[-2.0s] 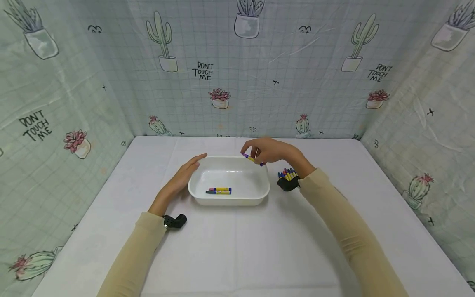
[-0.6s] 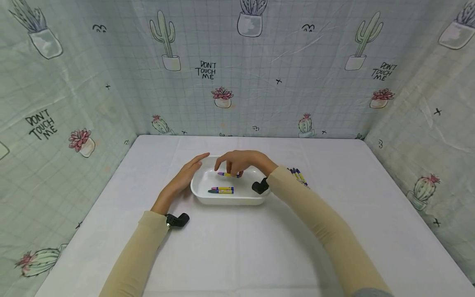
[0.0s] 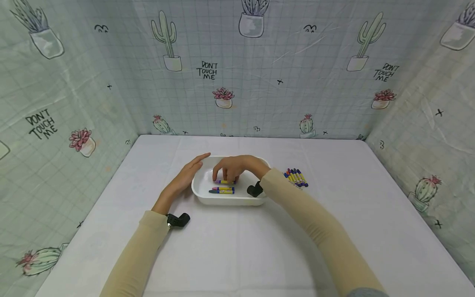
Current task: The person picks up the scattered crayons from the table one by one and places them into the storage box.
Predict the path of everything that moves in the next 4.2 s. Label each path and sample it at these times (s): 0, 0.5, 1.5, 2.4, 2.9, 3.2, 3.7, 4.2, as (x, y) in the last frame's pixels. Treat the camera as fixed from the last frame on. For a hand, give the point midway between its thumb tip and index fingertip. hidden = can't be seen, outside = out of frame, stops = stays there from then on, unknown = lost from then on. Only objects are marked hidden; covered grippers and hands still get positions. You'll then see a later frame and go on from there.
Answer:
right hand: (220, 182) (218, 185) (219, 185) (228, 175) (241, 167) (251, 163) (269, 160) (291, 163)

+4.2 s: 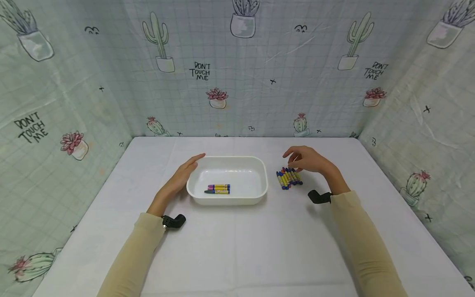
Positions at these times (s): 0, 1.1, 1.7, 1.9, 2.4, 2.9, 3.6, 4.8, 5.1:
right hand: (285, 162) (295, 171) (295, 172) (296, 172) (297, 173) (297, 173) (298, 171) (295, 167) (294, 166)

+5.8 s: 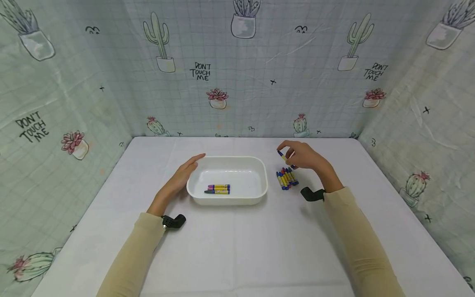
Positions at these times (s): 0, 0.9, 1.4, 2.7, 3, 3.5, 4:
dark blue crayon with yellow wrapper: (286, 159) (253, 155) (244, 159) (222, 179) (220, 180) (218, 183) (219, 183)
right hand: (281, 157) (246, 154) (236, 158) (215, 180) stops

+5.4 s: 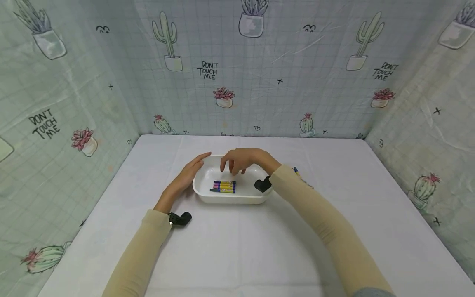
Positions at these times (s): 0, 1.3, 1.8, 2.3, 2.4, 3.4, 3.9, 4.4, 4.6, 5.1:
right hand: (225, 174) (281, 157) (296, 167) (297, 172) (297, 172) (298, 174) (302, 172) (302, 174) (303, 173) (304, 169)

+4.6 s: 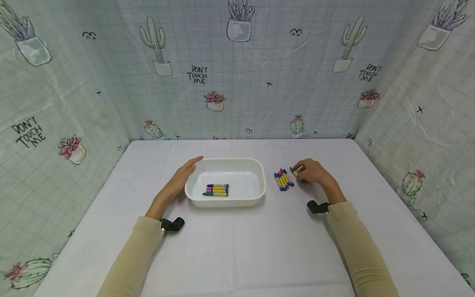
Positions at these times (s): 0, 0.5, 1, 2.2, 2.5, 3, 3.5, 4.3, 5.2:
blue crayon with yellow wrapper: (296, 174) (298, 171) (297, 169) (285, 162) (276, 159) (258, 159) (244, 161) (223, 175) (218, 180)
right hand: (295, 174) (295, 170) (293, 168) (281, 160) (272, 157) (252, 158) (238, 161) (216, 175) (212, 181)

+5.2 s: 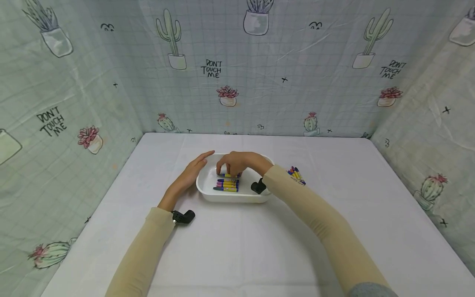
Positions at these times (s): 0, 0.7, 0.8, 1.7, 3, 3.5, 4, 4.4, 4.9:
right hand: (223, 176) (223, 177) (223, 177) (224, 177) (268, 157) (291, 162) (298, 172) stops

